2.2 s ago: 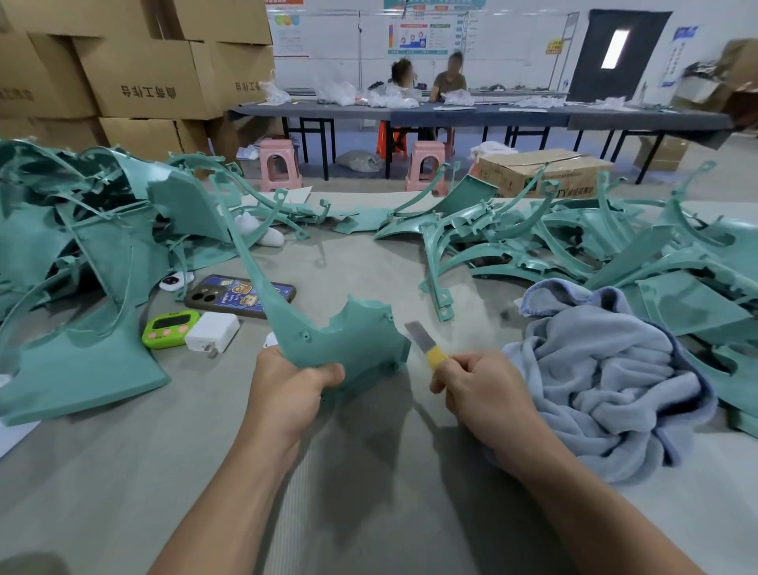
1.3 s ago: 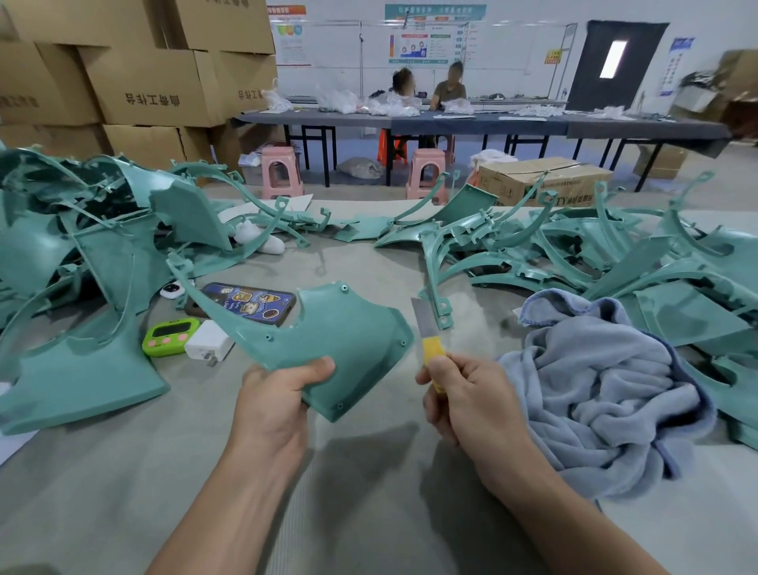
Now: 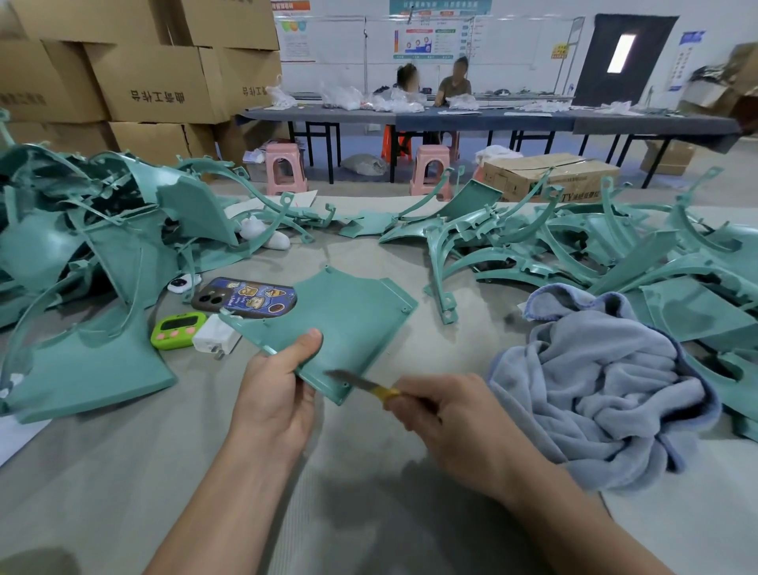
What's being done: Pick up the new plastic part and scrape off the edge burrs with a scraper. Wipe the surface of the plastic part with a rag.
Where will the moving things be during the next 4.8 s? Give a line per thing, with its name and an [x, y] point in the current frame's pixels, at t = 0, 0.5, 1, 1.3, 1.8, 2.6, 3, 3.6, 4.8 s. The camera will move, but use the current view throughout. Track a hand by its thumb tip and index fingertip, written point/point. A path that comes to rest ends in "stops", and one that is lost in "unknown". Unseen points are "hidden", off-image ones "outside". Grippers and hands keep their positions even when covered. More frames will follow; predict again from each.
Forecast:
green plastic part with curved arm: [343, 322] [348, 327] [366, 362] [391, 375] [377, 327] [346, 329] [330, 330] [336, 321] hidden
yellow-handled scraper: [373, 389] [391, 377] [441, 378] [441, 377] [440, 377] hidden hidden hidden hidden
grey-blue rag: [608, 385] [608, 385] [608, 385] [608, 385] [608, 385] [457, 395] [461, 411] [485, 411] [411, 433]
left hand: [319, 335]/[316, 312] [323, 337]/[324, 313] [345, 352]/[349, 336] [366, 351]/[375, 339] [340, 345]/[352, 330] [342, 357]/[360, 352] [335, 348]/[354, 336] [333, 356]/[373, 348] unknown
right hand: [391, 397]/[412, 415] [409, 383]/[429, 405] [453, 351]/[459, 360] [415, 363]/[403, 371] [478, 328]/[480, 323] [375, 330]/[379, 347] [366, 336]/[365, 350] [408, 311]/[399, 313] unknown

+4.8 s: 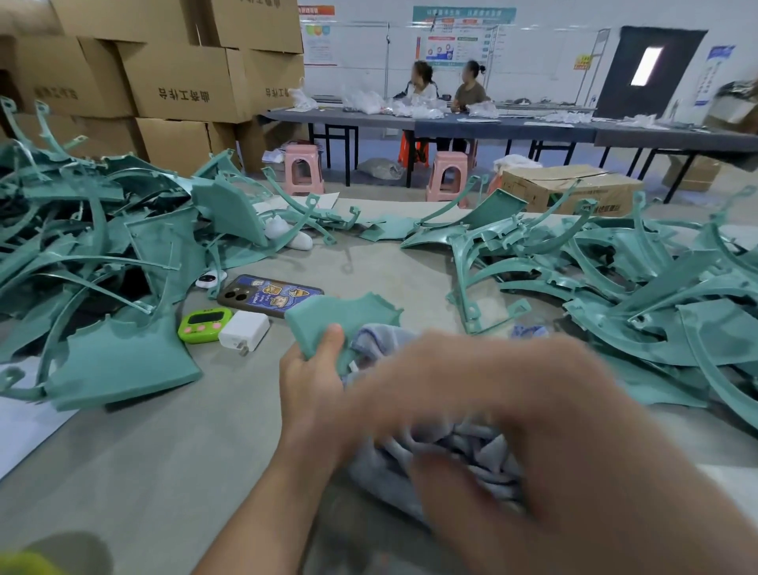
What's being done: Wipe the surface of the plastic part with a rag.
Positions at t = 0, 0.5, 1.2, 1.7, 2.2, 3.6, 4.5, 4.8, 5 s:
green plastic part with curved arm: hidden [344, 318] [350, 317] [320, 314] [302, 335] [418, 338] [403, 365] [382, 350] [323, 314]
grey-blue rag: [438, 445] [438, 445] [497, 425] [464, 412] [469, 431] [537, 415] [537, 415] [537, 415] [497, 420]

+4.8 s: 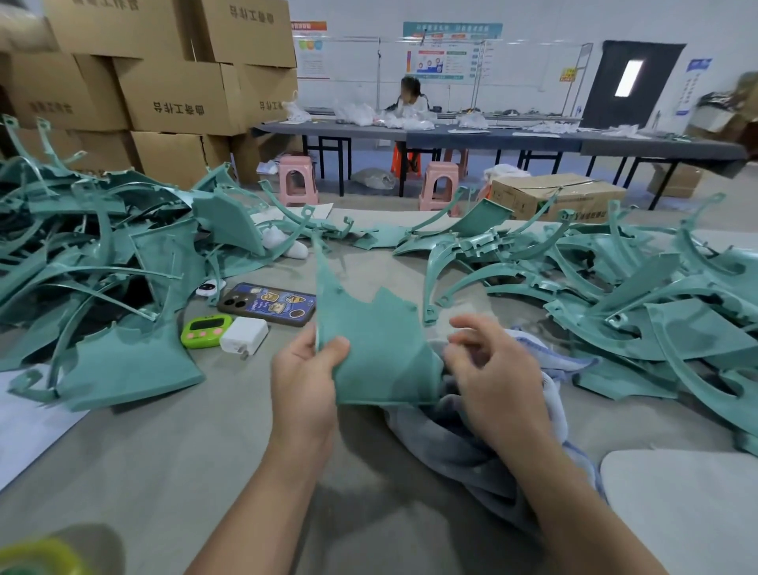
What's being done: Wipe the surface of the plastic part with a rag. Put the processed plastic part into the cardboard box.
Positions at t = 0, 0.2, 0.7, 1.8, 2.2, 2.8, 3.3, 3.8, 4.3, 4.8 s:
green plastic part with curved arm: [377, 350] [322, 317] [376, 315] [479, 325] outside hidden hidden hidden hidden hidden
grey-blue rag: [486, 427] [483, 411] [477, 396] [496, 418] stops
left hand: [347, 343]/[358, 316] [304, 326]/[307, 293] [356, 341]/[379, 347] [390, 329]/[378, 280] outside unknown
right hand: [449, 343]/[448, 329] [403, 404]/[422, 400] [375, 369]/[370, 370] [506, 332]/[497, 307] outside unknown

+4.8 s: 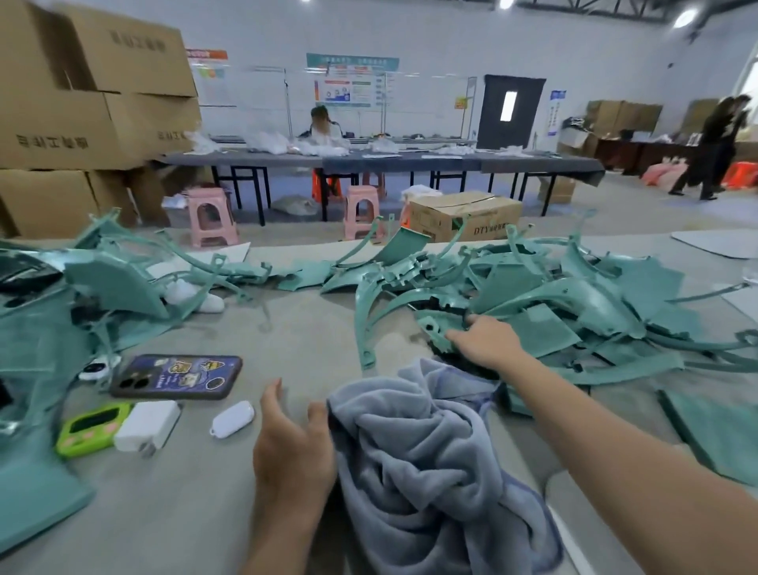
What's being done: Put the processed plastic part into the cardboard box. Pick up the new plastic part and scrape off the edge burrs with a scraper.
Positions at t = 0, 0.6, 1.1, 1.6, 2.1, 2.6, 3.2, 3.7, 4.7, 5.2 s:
grey-blue rag: [432, 468] [432, 468] [432, 468] [432, 468] [432, 468] [432, 468] [432, 468] [432, 468] [435, 464] [558, 401]
green plastic part with curved arm: hidden hidden hidden hidden hidden hidden [431, 352] [429, 318] [260, 377] [295, 382]
green plastic part with curved arm: [497, 332] [494, 345] [493, 339] [518, 315] [545, 320] [564, 310] [355, 358] [360, 370] stops
left hand: [314, 399]/[277, 378] [372, 420]/[393, 403] [373, 426]/[393, 405] [371, 428]/[392, 409] [374, 422]/[387, 402] [373, 423]/[388, 403] [369, 424]/[381, 422] [370, 423]/[388, 412] [243, 384]/[239, 371] [289, 383]/[290, 368]
right hand: [445, 331]/[462, 332] [428, 356]/[446, 348] [461, 353]/[442, 319] [528, 309]/[516, 309] [576, 326]/[546, 314] [601, 314]/[575, 285] [354, 388]/[354, 354] [443, 274]/[424, 291] [446, 374]/[413, 351] [447, 352]/[464, 371]

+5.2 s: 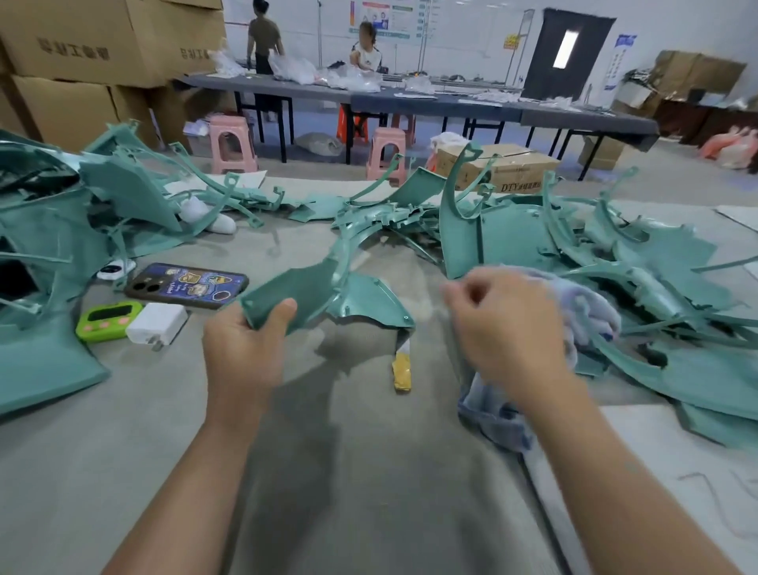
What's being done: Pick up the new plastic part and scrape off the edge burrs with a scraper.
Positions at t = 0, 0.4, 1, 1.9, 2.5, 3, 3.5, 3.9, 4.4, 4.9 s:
yellow-handled scraper: [402, 362] [397, 364] [478, 321] [405, 354] [415, 350] [429, 344] [427, 311] [426, 325] [421, 335] [392, 329]
grey-blue rag: [551, 344] [531, 333] stops
green plastic part with curved arm: [294, 294] [304, 305] [305, 337] [314, 356] [314, 357] [315, 358] [327, 342] [332, 344] [330, 348] [344, 347]
left hand: [288, 296]/[290, 280] [306, 305]/[311, 290] [266, 356]/[288, 320] [278, 347]/[304, 339] [273, 346]/[305, 341] [273, 348]/[303, 339] [308, 344]/[317, 316] [295, 353]/[297, 353] [294, 355]/[319, 339] [312, 350]/[308, 366]
right hand: [446, 283]/[461, 304] [407, 362]/[428, 375] [487, 324]/[496, 332] [420, 360]/[431, 379] [432, 355]/[436, 371] [443, 350]/[448, 370] [436, 328]/[438, 353] [435, 342]/[434, 354] [436, 346]/[435, 365] [406, 341]/[420, 368]

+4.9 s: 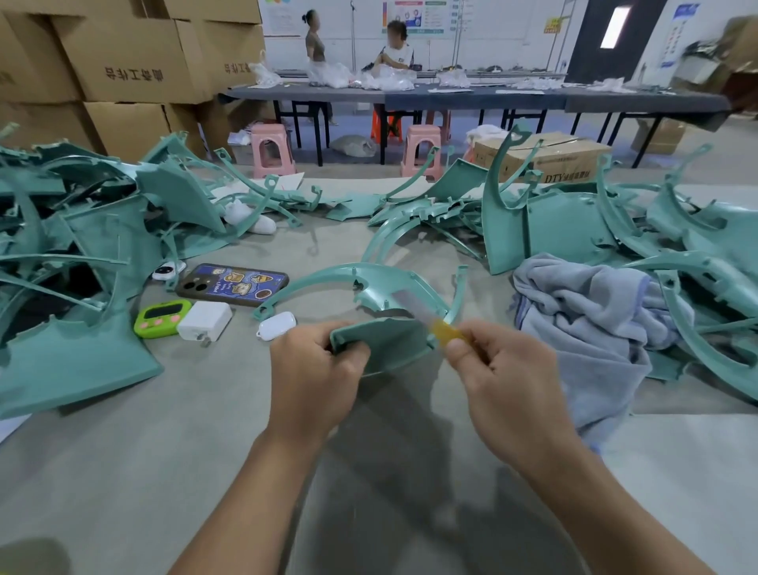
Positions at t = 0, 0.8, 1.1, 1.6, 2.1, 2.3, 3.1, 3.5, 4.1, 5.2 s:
yellow-handled scraper: [436, 325] [395, 339] [419, 323] [431, 324] [467, 302] [498, 286] [452, 304] [521, 294] [489, 287] [437, 331]
green plastic part with curved arm: [385, 344] [394, 334] [393, 339] [391, 337] [345, 309] [343, 309] [337, 307] [343, 309] [402, 359] [366, 340]
left hand: [353, 347]/[349, 363] [390, 349]/[372, 360] [390, 345]/[375, 359] [387, 349]/[375, 355] [333, 312]/[336, 290] [331, 311]/[337, 289] [321, 312]/[325, 289] [331, 318]/[334, 289] [386, 342]/[366, 298] [334, 304]/[333, 343]
right hand: [450, 338]/[466, 367] [415, 354]/[432, 375] [435, 345]/[449, 371] [444, 338]/[459, 368] [477, 325]/[472, 345] [499, 312]/[492, 329] [458, 328]/[448, 344] [500, 308]/[493, 317] [473, 316]/[463, 324] [442, 350]/[441, 356]

